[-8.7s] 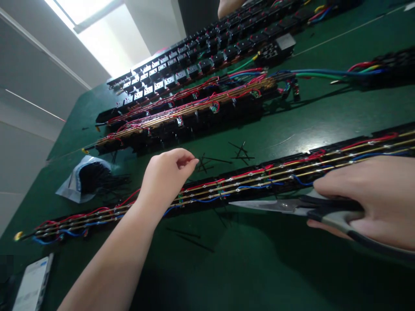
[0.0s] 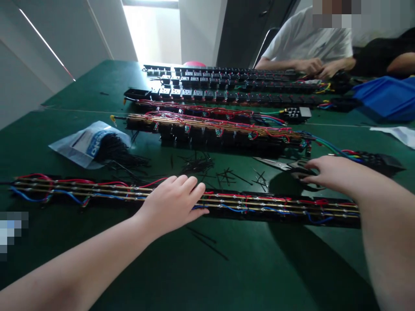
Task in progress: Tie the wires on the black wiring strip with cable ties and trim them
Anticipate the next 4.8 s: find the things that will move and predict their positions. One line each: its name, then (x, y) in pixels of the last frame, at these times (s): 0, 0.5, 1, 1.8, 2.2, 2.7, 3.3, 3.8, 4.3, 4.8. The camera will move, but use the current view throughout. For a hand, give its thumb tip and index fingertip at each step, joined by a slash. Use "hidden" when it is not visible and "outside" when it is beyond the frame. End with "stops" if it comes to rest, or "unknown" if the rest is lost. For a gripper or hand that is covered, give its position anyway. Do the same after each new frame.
black wiring strip with brass rails: (214, 202) (221, 198) (227, 200) (246, 203) (246, 203) (260, 207) (267, 208) (267, 208) (263, 207) (263, 207)
left hand: (205, 207)/(200, 188) (204, 206)/(198, 189) (206, 209)/(200, 186) (204, 205)/(197, 187) (205, 208)/(196, 184) (205, 207)/(195, 189) (207, 208)/(196, 195) (208, 207)/(198, 193) (209, 227)/(210, 221) (211, 231)/(206, 232)
right hand: (294, 170)/(301, 172) (210, 204)/(205, 190) (217, 202)/(215, 198) (227, 212)/(224, 198) (227, 205)/(226, 200) (250, 206)/(247, 202) (245, 212)/(249, 200) (237, 175)/(232, 174) (232, 180)/(234, 186) (232, 181)/(235, 187)

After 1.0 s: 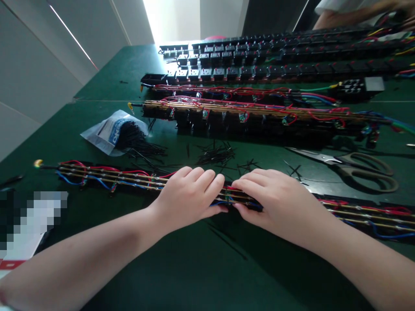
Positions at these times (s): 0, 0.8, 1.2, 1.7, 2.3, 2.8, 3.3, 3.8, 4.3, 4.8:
black wiring strip with brass rails: (250, 196) (275, 202) (273, 202) (293, 208) (301, 210) (302, 211) (297, 209) stops
left hand: (225, 204)/(219, 179) (223, 200)/(216, 181) (224, 204)/(215, 177) (224, 203)/(213, 182) (226, 203)/(215, 189) (228, 203)/(216, 186) (228, 225)/(229, 218) (230, 229)/(224, 229) (231, 229)/(226, 230) (241, 238)/(234, 236)
right hand: (239, 198)/(236, 193) (250, 211)/(247, 194) (250, 202)/(249, 197) (280, 207)/(277, 202) (273, 214)/(280, 200) (264, 169)/(258, 167) (258, 175)/(259, 181) stops

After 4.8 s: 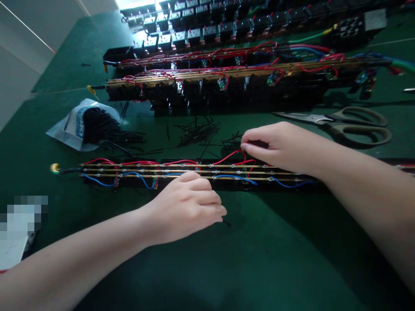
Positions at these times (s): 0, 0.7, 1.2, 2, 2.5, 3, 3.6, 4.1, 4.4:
black cable tie: (237, 143) (240, 149) (253, 162) (254, 159) (252, 161) (257, 153) (250, 169) (281, 165) (265, 158)
left hand: (228, 212)/(222, 211) (233, 161)/(235, 158) (252, 162)/(242, 147) (246, 166)/(246, 153) (243, 163)/(246, 153) (230, 159)/(233, 149) (228, 191)/(231, 175) (222, 180)/(226, 164) (236, 154)/(236, 143)
right hand: (241, 147)/(249, 155) (250, 151)/(245, 152) (256, 163)/(253, 165) (256, 158)/(252, 158) (259, 159)/(256, 160) (281, 139)/(283, 136) (263, 178)/(251, 172) (306, 184)/(291, 165) (278, 173)/(271, 165)

